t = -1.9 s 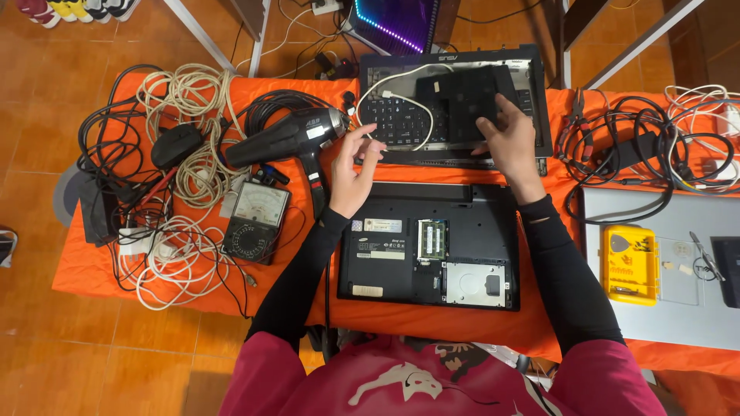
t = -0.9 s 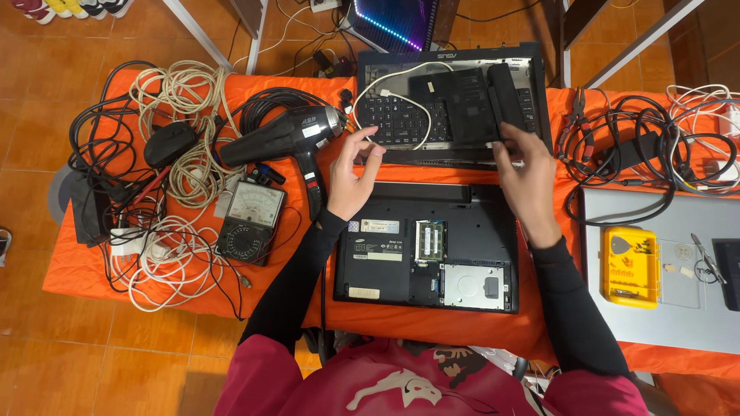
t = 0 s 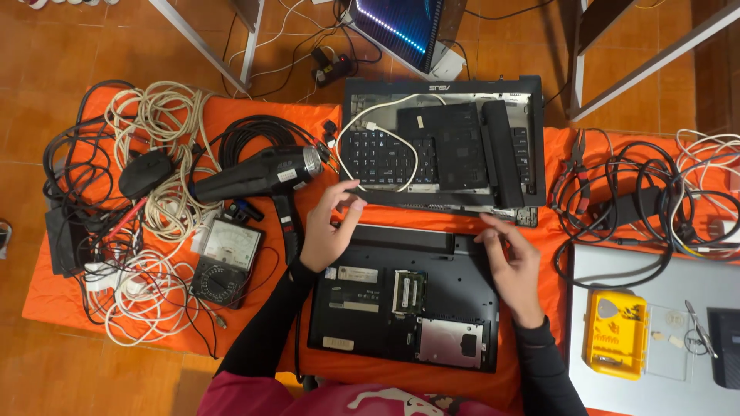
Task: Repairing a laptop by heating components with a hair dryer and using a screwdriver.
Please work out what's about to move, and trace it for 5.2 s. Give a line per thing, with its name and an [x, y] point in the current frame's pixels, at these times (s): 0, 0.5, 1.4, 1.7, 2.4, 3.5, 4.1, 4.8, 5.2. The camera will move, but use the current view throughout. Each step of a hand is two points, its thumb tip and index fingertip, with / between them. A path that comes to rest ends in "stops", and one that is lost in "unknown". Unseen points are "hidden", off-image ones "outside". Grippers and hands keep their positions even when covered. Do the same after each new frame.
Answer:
black hair dryer: [264, 172] [264, 172] [264, 172] [264, 172] [252, 171] [572, 368] [603, 398] [586, 400] [574, 412]
left hand: [359, 205]/[356, 183] [380, 224]/[378, 219] [397, 252]/[380, 240] [348, 202]/[334, 198] [284, 192]/[250, 181] [419, 378]/[404, 347] [385, 317]/[357, 285] [381, 314]/[365, 280] [379, 309]/[367, 278]
right hand: [488, 233]/[483, 217] [470, 230]/[466, 215] [459, 226]/[453, 211] [457, 227]/[454, 213] [458, 228]/[454, 214] [522, 377]/[509, 383] [565, 409]/[569, 410] outside/[566, 395] outside/[552, 400]

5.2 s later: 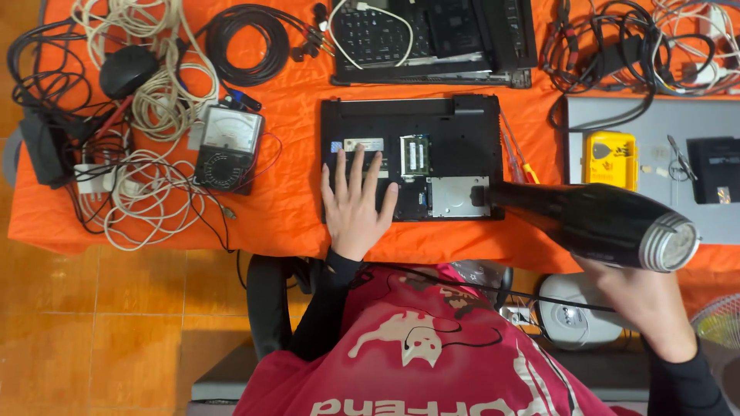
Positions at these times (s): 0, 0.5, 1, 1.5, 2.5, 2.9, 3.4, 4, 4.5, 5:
black hair dryer: [599, 220] [598, 224] [593, 229] [604, 221] [602, 227] [606, 226] [596, 234] [602, 222] [604, 224] [592, 201]
right hand: [572, 250]/[574, 224] [573, 252]/[575, 227] [566, 255]/[568, 225] [577, 245]/[579, 220] [573, 252]/[575, 227] [576, 250]/[580, 223] [577, 263]/[573, 235] [576, 251]/[577, 223] [576, 252]/[581, 218] [566, 231]/[567, 200]

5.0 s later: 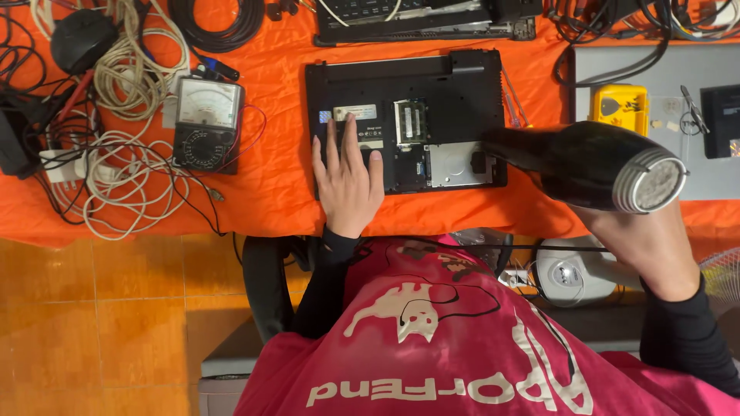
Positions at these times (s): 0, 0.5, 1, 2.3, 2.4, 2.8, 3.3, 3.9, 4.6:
black hair dryer: [590, 162] [537, 159] [525, 166] [520, 148] [516, 161] [518, 153] [511, 157] [504, 143] [498, 136]
left hand: [377, 155]/[349, 120] [373, 154]/[349, 117] [371, 155]/[341, 118] [364, 156]/[362, 127] stops
right hand: [562, 196]/[563, 163] [535, 194]/[528, 152] [550, 202]/[532, 167] [527, 182]/[520, 150] [527, 193]/[521, 159] [530, 188]/[520, 152] [519, 190]/[511, 154] [514, 181]/[511, 145] [497, 173]/[495, 138]

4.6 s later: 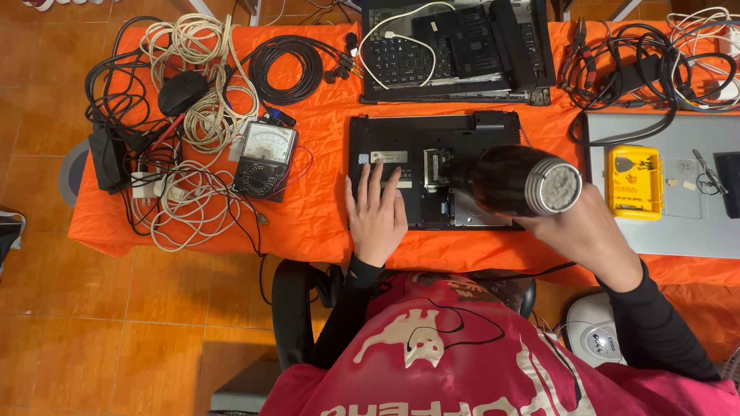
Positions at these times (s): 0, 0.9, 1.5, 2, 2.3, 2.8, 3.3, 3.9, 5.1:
black hair dryer: [512, 180] [514, 160] [509, 168] [517, 181] [511, 177] [515, 162] [519, 153] [517, 166] [527, 162]
left hand: [395, 195]/[396, 170] [392, 194]/[391, 166] [393, 196]/[385, 165] [391, 196]/[385, 168] [392, 196]/[385, 167] [393, 194]/[387, 167] [396, 195]/[392, 174] [411, 189]/[396, 163] [409, 191]/[389, 156]
right hand: [512, 212]/[510, 182] [503, 194]/[503, 162] [502, 200]/[504, 169] [511, 212]/[516, 181] [508, 210]/[512, 179] [512, 195]/[509, 167] [512, 185]/[511, 157] [511, 196]/[517, 167] [513, 196]/[507, 166]

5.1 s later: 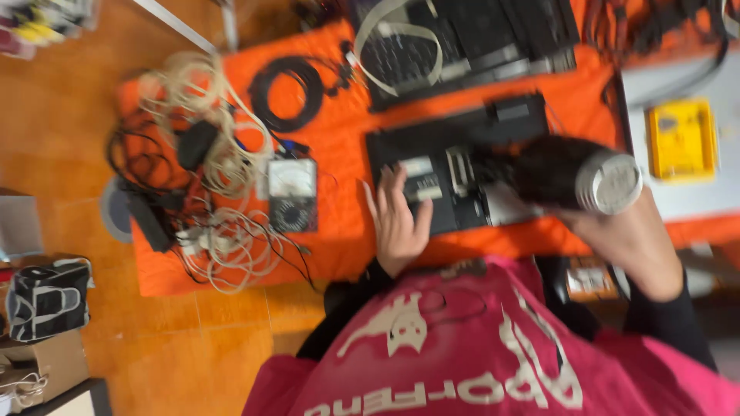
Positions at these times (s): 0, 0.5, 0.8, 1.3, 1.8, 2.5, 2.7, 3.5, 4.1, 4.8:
black hair dryer: [561, 173] [562, 177] [556, 181] [573, 173] [589, 176] [568, 148] [555, 148] [570, 172] [572, 178] [555, 179]
left hand: [430, 201]/[403, 168] [418, 197]/[388, 167] [413, 206]/[385, 174] [411, 206]/[378, 184] [394, 203]/[367, 188] [371, 195]/[353, 179] [372, 199]/[355, 183] [393, 202]/[375, 182] stops
right hand: [547, 208]/[539, 181] [554, 207]/[548, 173] [545, 210]/[540, 175] [572, 206]/[561, 181] [586, 207]/[573, 184] [566, 184]/[557, 160] [554, 186]/[542, 160] [566, 203]/[560, 177] [568, 207]/[562, 180] [556, 210]/[550, 184]

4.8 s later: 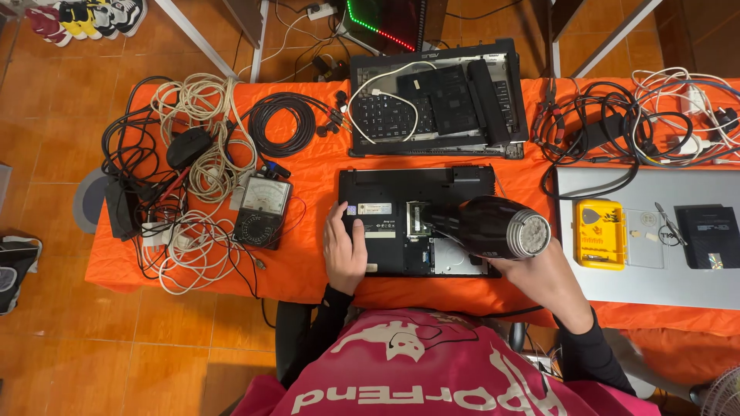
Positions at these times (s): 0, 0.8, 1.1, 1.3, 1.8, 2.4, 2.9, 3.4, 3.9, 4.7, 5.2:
black hair dryer: [489, 226] [500, 219] [513, 209] [517, 210] [486, 212] [491, 220] [498, 220] [496, 225] [483, 224] [488, 229] [500, 236]
right hand: [487, 255]/[485, 231] [493, 247]/[492, 221] [501, 240]/[502, 208] [499, 239]/[505, 210] [480, 241]/[480, 217] [488, 250]/[483, 226] [485, 251]/[480, 224] [485, 252]/[483, 229] [476, 251]/[473, 226] [488, 256]/[483, 231] [498, 261]/[492, 230]

